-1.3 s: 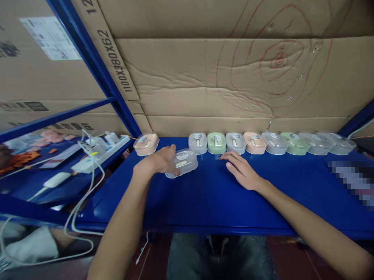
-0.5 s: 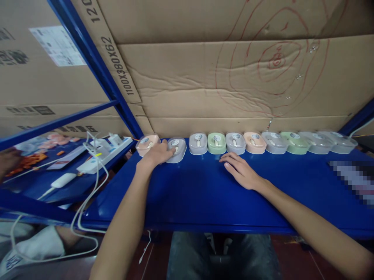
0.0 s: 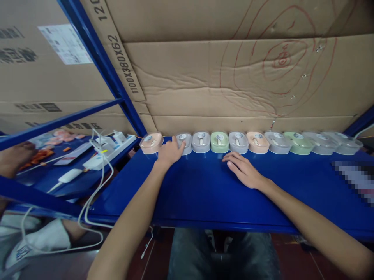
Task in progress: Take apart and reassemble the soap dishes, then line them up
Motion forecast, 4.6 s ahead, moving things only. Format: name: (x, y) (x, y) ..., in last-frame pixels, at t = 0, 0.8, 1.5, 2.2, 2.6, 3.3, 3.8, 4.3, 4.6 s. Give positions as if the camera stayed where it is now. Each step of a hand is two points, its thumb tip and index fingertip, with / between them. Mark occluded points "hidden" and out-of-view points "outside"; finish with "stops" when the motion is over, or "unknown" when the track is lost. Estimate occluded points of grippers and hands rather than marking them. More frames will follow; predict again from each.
peach slotted soap dish tray: (151, 144) (151, 144) (151, 144) (156, 143) (154, 143) (221, 167) (223, 166) (222, 167) (218, 167)
clear lid of peach dish: (151, 141) (151, 141) (151, 141) (156, 140) (154, 140) (220, 162) (222, 162) (236, 148) (255, 146)
left hand: (184, 142)/(175, 142) (183, 140)/(175, 142) (183, 140)/(172, 143) (165, 145)/(147, 138) (161, 146)/(140, 138) (222, 180)/(222, 157) (223, 183)/(220, 151) (222, 185)/(218, 145) (217, 186)/(217, 161)
right hand: (227, 164)/(221, 164) (227, 164)/(221, 164) (227, 165)/(221, 165) (227, 165)/(221, 165) (227, 165)/(221, 165) (223, 174)/(225, 149) (222, 178)/(221, 153) (237, 157)/(236, 142) (250, 157)/(249, 140)

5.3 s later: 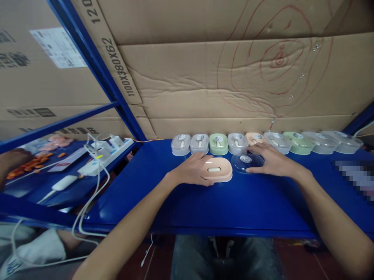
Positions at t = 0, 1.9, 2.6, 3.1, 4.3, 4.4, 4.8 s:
peach slotted soap dish tray: hidden (220, 189) (217, 192) (227, 167) (222, 172) stops
clear lid of peach dish: (247, 161) (257, 162) stops
cream base of peach dish: hidden hidden (212, 162) (203, 167) hidden hidden hidden
right hand: (246, 171)/(241, 151) (226, 202)/(218, 180) (225, 213)/(211, 174) (231, 180)/(231, 157) (225, 185)/(220, 164) (225, 185)/(219, 164) (225, 185)/(219, 168)

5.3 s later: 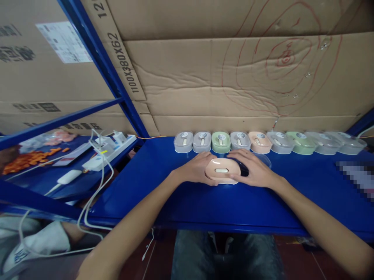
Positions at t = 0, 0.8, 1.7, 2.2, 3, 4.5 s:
peach slotted soap dish tray: (223, 170) (213, 162) (228, 170) stops
clear lid of peach dish: (262, 160) (244, 161) (227, 166) stops
cream base of peach dish: (225, 182) (215, 170) hidden hidden hidden hidden
left hand: (218, 186)/(220, 165) (210, 176)/(212, 155) (228, 187)/(225, 153) (226, 186)/(224, 154) (225, 185)/(225, 150) (227, 188)/(226, 151)
right hand: (230, 176)/(226, 158) (241, 169)/(233, 153) (226, 177)/(218, 161) (225, 178)/(216, 164) (224, 179)/(218, 160) (227, 173)/(218, 162)

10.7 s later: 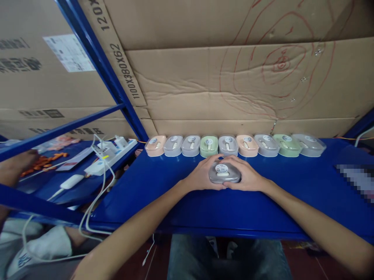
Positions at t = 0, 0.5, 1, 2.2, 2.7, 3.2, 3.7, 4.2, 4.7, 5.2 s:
grey slotted soap dish tray: (224, 175) (222, 173) (219, 172) (219, 172) (220, 170) (224, 181) (217, 195) stops
clear lid of grey dish: (223, 170) (247, 158) (254, 166) (258, 168) stops
cream base of grey dish: hidden (225, 185) (223, 183) hidden (222, 184) (213, 163) (215, 167) stops
left hand: (224, 190)/(225, 156) (223, 191)/(221, 152) (220, 188)/(221, 157) (218, 191)/(220, 156) (219, 190)/(215, 147) (213, 176)/(214, 151) (214, 167)/(213, 153) (205, 158)/(206, 157) (198, 158)/(188, 160) (198, 159)/(189, 160)
right hand: (224, 186)/(219, 165) (245, 170)/(237, 149) (259, 178)/(247, 157) (221, 187)/(213, 174) (222, 180)/(216, 166) (227, 195)/(222, 174) (222, 211)/(213, 186) (236, 164)/(238, 171) (237, 163)/(250, 172) (237, 164)/(249, 173)

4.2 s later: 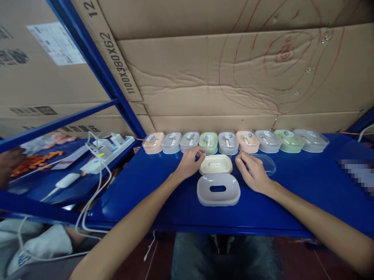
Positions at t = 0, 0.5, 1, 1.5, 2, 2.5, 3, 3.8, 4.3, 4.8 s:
grey slotted soap dish tray: (218, 190) (218, 190) (218, 190) (218, 190) (218, 190) (218, 190) (218, 190) (223, 165) (218, 167) (218, 168)
cream base of grey dish: (216, 164) (216, 164) (216, 164) (216, 164) (216, 164) (216, 164) (214, 164) (209, 175) (213, 179) (216, 181)
left hand: (205, 154)/(206, 154) (197, 154)/(187, 156) (198, 155)/(188, 157) (199, 156)/(189, 158) (198, 156)/(189, 158) (204, 152)/(200, 157) (204, 164)/(207, 157) (205, 154)/(210, 156) (215, 171)/(218, 155) (215, 182)/(220, 156)
right hand: (236, 160)/(239, 167) (238, 160)/(251, 168) (238, 160)/(250, 169) (237, 165)/(247, 173) (238, 166)/(246, 173) (232, 179)/(230, 166) (225, 206)/(211, 181) (228, 178)/(219, 163) (224, 180)/(215, 166) (224, 181)/(215, 165)

